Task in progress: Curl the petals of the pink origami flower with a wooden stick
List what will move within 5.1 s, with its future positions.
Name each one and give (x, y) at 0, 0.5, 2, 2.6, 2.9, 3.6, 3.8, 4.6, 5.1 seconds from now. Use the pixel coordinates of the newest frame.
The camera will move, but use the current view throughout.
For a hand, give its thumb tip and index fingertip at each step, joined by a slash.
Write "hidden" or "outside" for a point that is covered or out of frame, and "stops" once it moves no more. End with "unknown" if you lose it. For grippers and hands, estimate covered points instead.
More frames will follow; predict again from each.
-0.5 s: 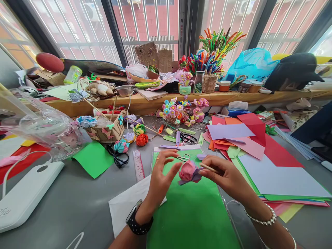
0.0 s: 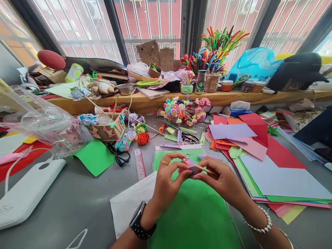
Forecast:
pink and purple origami flower: (190, 167) (190, 167) (193, 163) (185, 166) (185, 168) (185, 170) (186, 170) (179, 158) (185, 163)
wooden stick: (206, 170) (203, 167) (221, 187) (211, 190) (208, 190) (208, 185) (209, 187) (211, 174) (212, 175)
left hand: (188, 170)/(189, 172) (188, 168)/(189, 171) (174, 155)/(193, 154) (177, 155)/(191, 158) (178, 158)/(189, 159) (183, 164)/(191, 160) (179, 172)/(194, 158) (176, 158)/(185, 154) (185, 164)/(189, 162)
right hand: (193, 174)/(196, 175) (194, 172)/(198, 177) (210, 177)/(200, 177) (197, 185)/(189, 180) (194, 184)/(188, 180) (193, 180)/(192, 181) (195, 182)/(192, 182) (200, 174)/(194, 167) (197, 174)/(192, 174)

